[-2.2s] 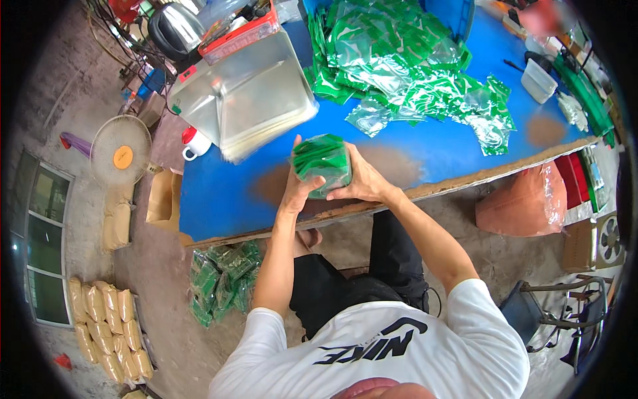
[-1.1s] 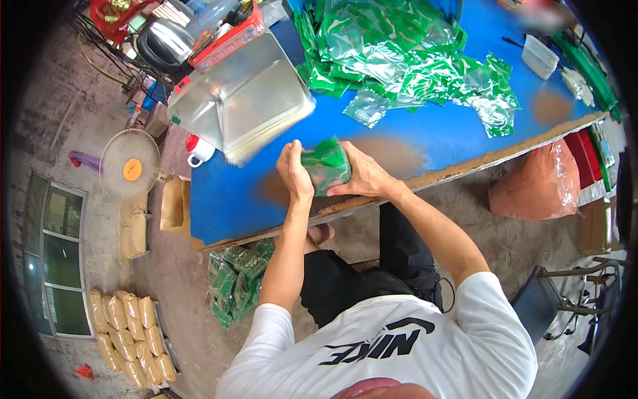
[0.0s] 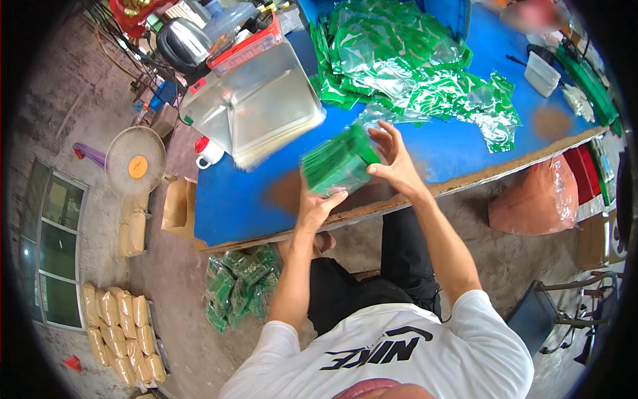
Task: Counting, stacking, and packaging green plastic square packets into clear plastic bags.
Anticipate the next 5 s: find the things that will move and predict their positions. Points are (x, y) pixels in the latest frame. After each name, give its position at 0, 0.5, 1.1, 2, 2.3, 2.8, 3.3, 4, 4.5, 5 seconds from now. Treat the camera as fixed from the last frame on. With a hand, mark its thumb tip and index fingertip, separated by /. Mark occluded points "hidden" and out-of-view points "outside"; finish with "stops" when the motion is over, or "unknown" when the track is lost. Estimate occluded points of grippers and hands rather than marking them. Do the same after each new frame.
squared stack of green packets: (339, 162) (346, 173) (332, 173) (367, 194) (368, 171) (395, 178) (380, 176) (386, 171) (367, 173) (353, 195)
large clear plastic bag: hidden hidden hidden hidden hidden (281, 117) (280, 118) (305, 175) (379, 180) (374, 205)
left hand: (346, 194)/(325, 158) (352, 200)/(323, 158) (354, 188)/(333, 156) (335, 178)/(337, 172) (330, 145)/(328, 140) (280, 129)/(274, 131) (276, 123)/(271, 127) (310, 148)/(304, 150) (422, 232)/(413, 223) (397, 135)/(405, 125)
right hand: (365, 170)/(381, 121) (352, 187)/(358, 154) (348, 198)/(320, 135) (354, 197)/(354, 178) (369, 159)/(367, 152) (410, 158)/(393, 160) (398, 153)/(381, 158) (387, 160)/(383, 155) (361, 157)/(364, 162) (342, 188)/(338, 183)

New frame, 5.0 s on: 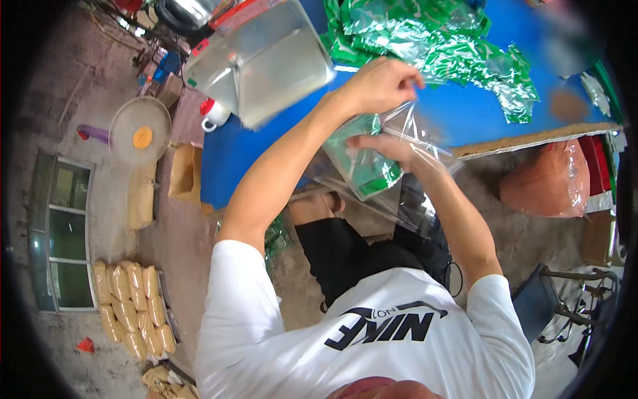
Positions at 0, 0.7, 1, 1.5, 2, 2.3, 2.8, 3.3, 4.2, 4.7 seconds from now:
squared stack of green packets: (362, 157) (361, 169) (348, 154) (342, 146) (339, 146) (334, 137) (341, 141) (333, 143) (300, 124) (303, 123)
large clear plastic bag: (384, 168) (375, 161) (365, 152) (366, 148) (361, 167) (354, 157) (359, 165) (343, 174) (283, 111) (281, 100)
left hand: (410, 96)/(419, 87) (313, 153)/(327, 145) (300, 150)/(322, 145) (316, 159)/(320, 150) (301, 159)/(310, 154) (292, 155)/(296, 149) (315, 124)/(321, 119) (334, 150)/(340, 127) (223, 126)/(229, 121) (209, 111)/(220, 106)
right hand: (351, 149)/(347, 144) (352, 147)/(347, 156) (376, 115)/(351, 136) (372, 119)/(338, 134) (364, 145)/(346, 155) (350, 141)/(337, 146) (360, 154)/(346, 155) (392, 228)/(380, 232) (352, 54)/(348, 49) (316, 25)/(320, 35)

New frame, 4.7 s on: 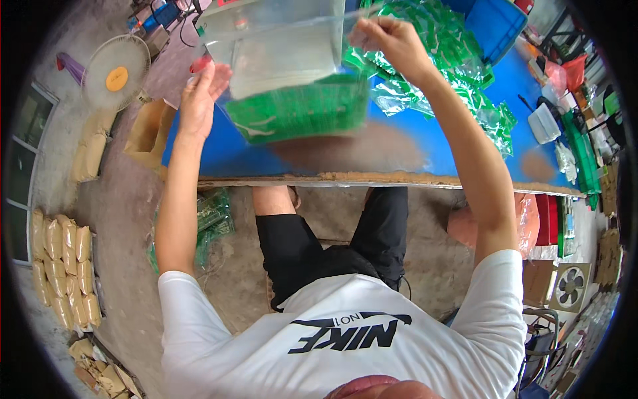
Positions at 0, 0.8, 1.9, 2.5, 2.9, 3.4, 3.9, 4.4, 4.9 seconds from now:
squared stack of green packets: (299, 110) (314, 126) (231, 122) stops
large clear plastic bag: (291, 80) (320, 161) (235, 149) stops
single green packet: hidden hidden (355, 78) (459, 220) hidden hidden hidden hidden hidden
fanned bunch of green packets: hidden hidden (382, 133) (382, 133) (382, 133) (357, 131) (329, 171) (320, 178) (305, 181)
left hand: (208, 67)/(220, 65) (319, 152)/(319, 124) (358, 175)/(361, 156) (361, 165)/(369, 137) (359, 170)/(360, 138) (308, 186)/(326, 197) (326, 183)/(327, 178) (323, 194)/(319, 183) (317, 198)/(313, 185)
right hand: (359, 23)/(354, 34) (405, 71)/(423, 49) (359, 92)/(360, 88) (456, 221)/(455, 216) (426, 174)/(423, 170) (353, 156)/(359, 138) (378, 156)/(383, 140) (360, 163)/(370, 137) (335, 147)/(347, 127)

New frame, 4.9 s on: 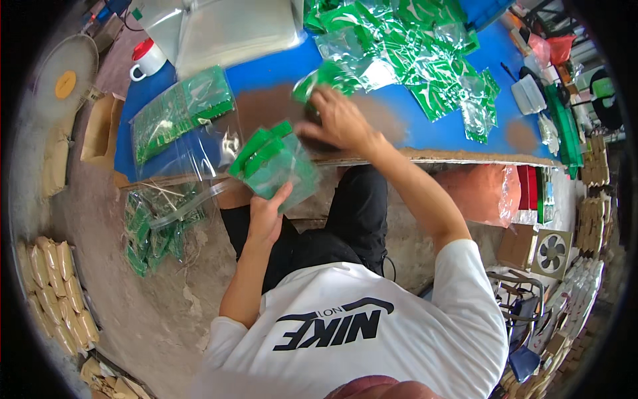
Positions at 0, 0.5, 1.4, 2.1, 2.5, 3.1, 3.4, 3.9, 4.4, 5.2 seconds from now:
fanned bunch of green packets: (274, 166) (293, 150) (267, 169) (285, 169) (305, 208) (284, 164) (306, 145) (285, 174) (276, 197) (302, 196)
left hand: (290, 185)/(284, 168) (304, 175)/(298, 158) (283, 188)/(276, 171) (294, 191)/(290, 174) (297, 216)/(296, 200) (286, 195)/(277, 173) (300, 167)/(308, 152) (282, 203)/(283, 183) (260, 227)/(263, 193) (291, 217)/(289, 191)
right hand: (307, 123)/(319, 100) (354, 122)/(345, 131) (313, 129)/(318, 111) (278, 123)/(269, 111) (344, 175)/(337, 151) (371, 82)/(376, 76) (346, 151)/(327, 145) (342, 134)/(349, 107) (336, 167)/(326, 139) (355, 158)/(350, 150)

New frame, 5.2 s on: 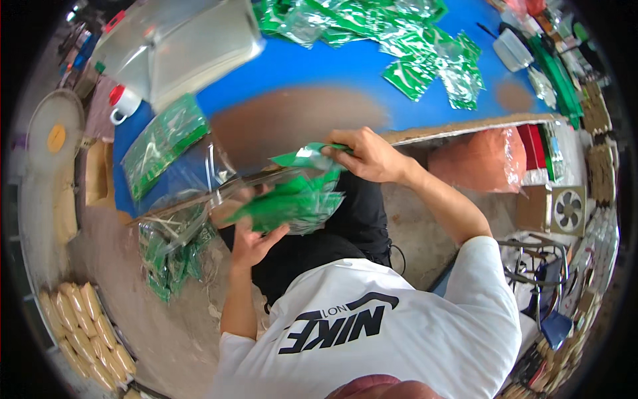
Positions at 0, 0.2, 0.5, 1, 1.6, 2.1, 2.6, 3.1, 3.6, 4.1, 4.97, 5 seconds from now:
fanned bunch of green packets: (291, 204) (318, 202) (275, 185) (265, 171) (272, 192) (272, 174) (271, 203) (261, 182) (276, 175) (268, 169) (272, 177) (274, 178)
left hand: (284, 226)/(278, 201) (302, 226)/(301, 205) (282, 218)/(277, 191) (271, 205)/(263, 180) (272, 225)/(266, 198) (283, 200)/(268, 178) (277, 234)/(263, 204) (273, 211)/(266, 191) (284, 206)/(278, 183) (277, 205)/(276, 182) (283, 205)/(280, 187) (285, 206)/(282, 187)
right hand: (332, 157)/(326, 150) (332, 180)/(329, 181) (352, 132)/(364, 90) (310, 81)/(310, 88) (314, 85)/(322, 55) (320, 172)/(308, 155) (318, 156)/(312, 145) (297, 144)/(298, 127) (353, 154)/(346, 136) (328, 151)/(318, 156) (308, 89)/(302, 78) (306, 77)/(303, 63)

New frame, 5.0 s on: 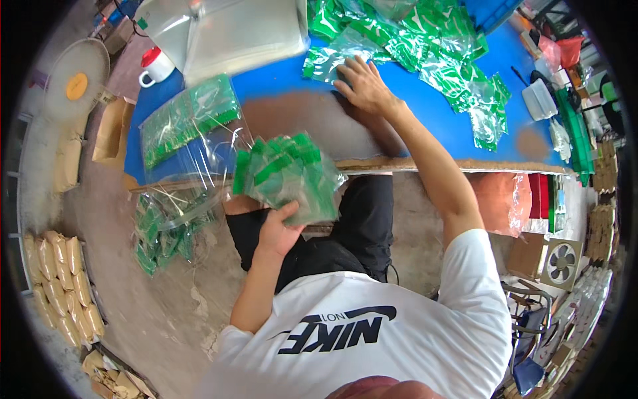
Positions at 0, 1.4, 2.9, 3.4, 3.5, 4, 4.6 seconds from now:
left hand: (294, 206)/(294, 187) (289, 206)/(283, 181) (287, 202)/(290, 178) (298, 206)/(297, 181) (300, 209)/(300, 185) (291, 205)/(289, 179) (280, 211)/(283, 190)
right hand: (339, 84)/(338, 69) (382, 29)/(381, 24) (348, 140)/(345, 138) (377, 99)/(384, 94) (375, 101)/(380, 93) (377, 122)/(373, 130) (343, 172)/(343, 145)

